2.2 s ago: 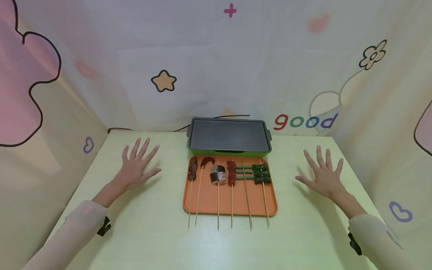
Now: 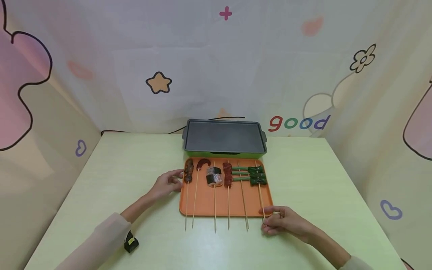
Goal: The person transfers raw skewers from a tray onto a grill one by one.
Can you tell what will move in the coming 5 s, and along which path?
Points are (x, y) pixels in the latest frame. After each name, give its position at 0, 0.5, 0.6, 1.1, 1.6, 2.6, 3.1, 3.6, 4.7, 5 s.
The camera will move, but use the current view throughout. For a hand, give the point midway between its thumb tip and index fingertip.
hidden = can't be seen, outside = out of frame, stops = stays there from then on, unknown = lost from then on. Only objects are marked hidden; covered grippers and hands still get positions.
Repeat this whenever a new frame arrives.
green pepper skewer: (258, 178) (258, 178) (258, 178) (262, 177) (258, 174) (250, 147) (255, 139) stops
right hand: (262, 211) (265, 212) (265, 212) (271, 213) (274, 213) (258, 182) (258, 170) (257, 167) (261, 178) (256, 196)

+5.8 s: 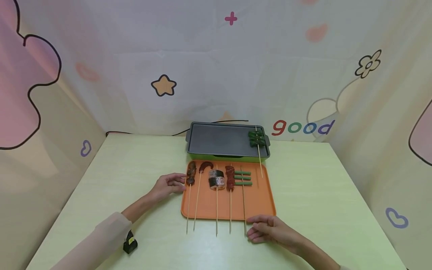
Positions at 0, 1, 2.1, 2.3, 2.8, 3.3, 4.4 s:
green bean skewer: (242, 182) (243, 182) (242, 176) (240, 170) (235, 157) (240, 147) (241, 139)
right hand: (250, 219) (248, 216) (256, 218) (254, 213) (247, 199) (246, 182) (244, 167)

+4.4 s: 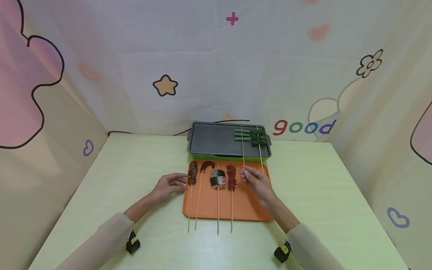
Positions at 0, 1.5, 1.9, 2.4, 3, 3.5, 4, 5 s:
red meat skewer: (232, 180) (232, 180) (232, 180) (233, 179) (235, 180) (236, 178) (232, 175) (224, 151)
right hand: (246, 167) (240, 210) (235, 214) (237, 213) (244, 213) (249, 213) (250, 214) (233, 189)

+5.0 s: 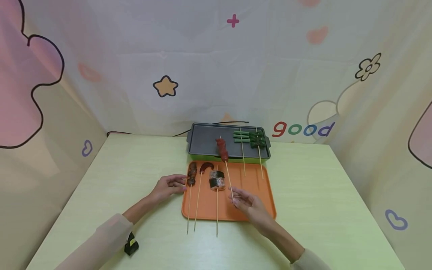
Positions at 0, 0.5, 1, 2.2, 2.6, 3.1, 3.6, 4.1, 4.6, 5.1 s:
red meat skewer: (223, 152) (227, 143) (228, 141) stops
right hand: (233, 190) (230, 176) (230, 172) (231, 178) (246, 195) (270, 186) stops

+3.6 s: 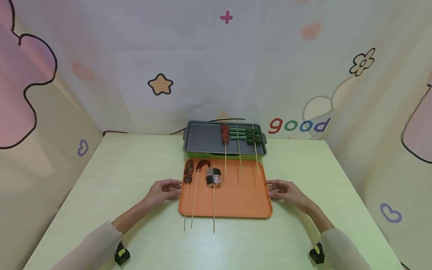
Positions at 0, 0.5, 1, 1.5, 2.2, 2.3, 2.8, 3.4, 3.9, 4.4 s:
brown meat skewer: (188, 174) (188, 174) (189, 174) (188, 174) (177, 170) (173, 167) (170, 145) (187, 133) (192, 135) (192, 133)
left hand: (186, 184) (186, 204) (190, 206) (188, 207) (179, 204) (177, 199) (178, 183) (190, 168) (193, 163) (192, 162)

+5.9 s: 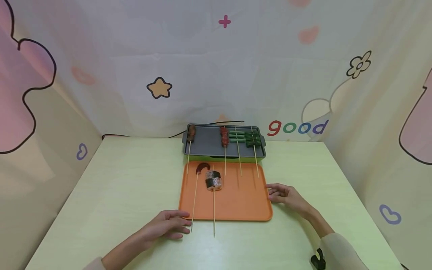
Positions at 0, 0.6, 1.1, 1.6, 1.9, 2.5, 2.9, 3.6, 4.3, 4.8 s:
curved red sausage skewer: (199, 168) (199, 168) (199, 168) (200, 168) (200, 166) (204, 156) (205, 143) (202, 125) (200, 130) (199, 130)
left hand: (192, 212) (195, 211) (196, 210) (196, 210) (195, 211) (197, 208) (200, 193) (202, 165) (201, 162) (198, 167)

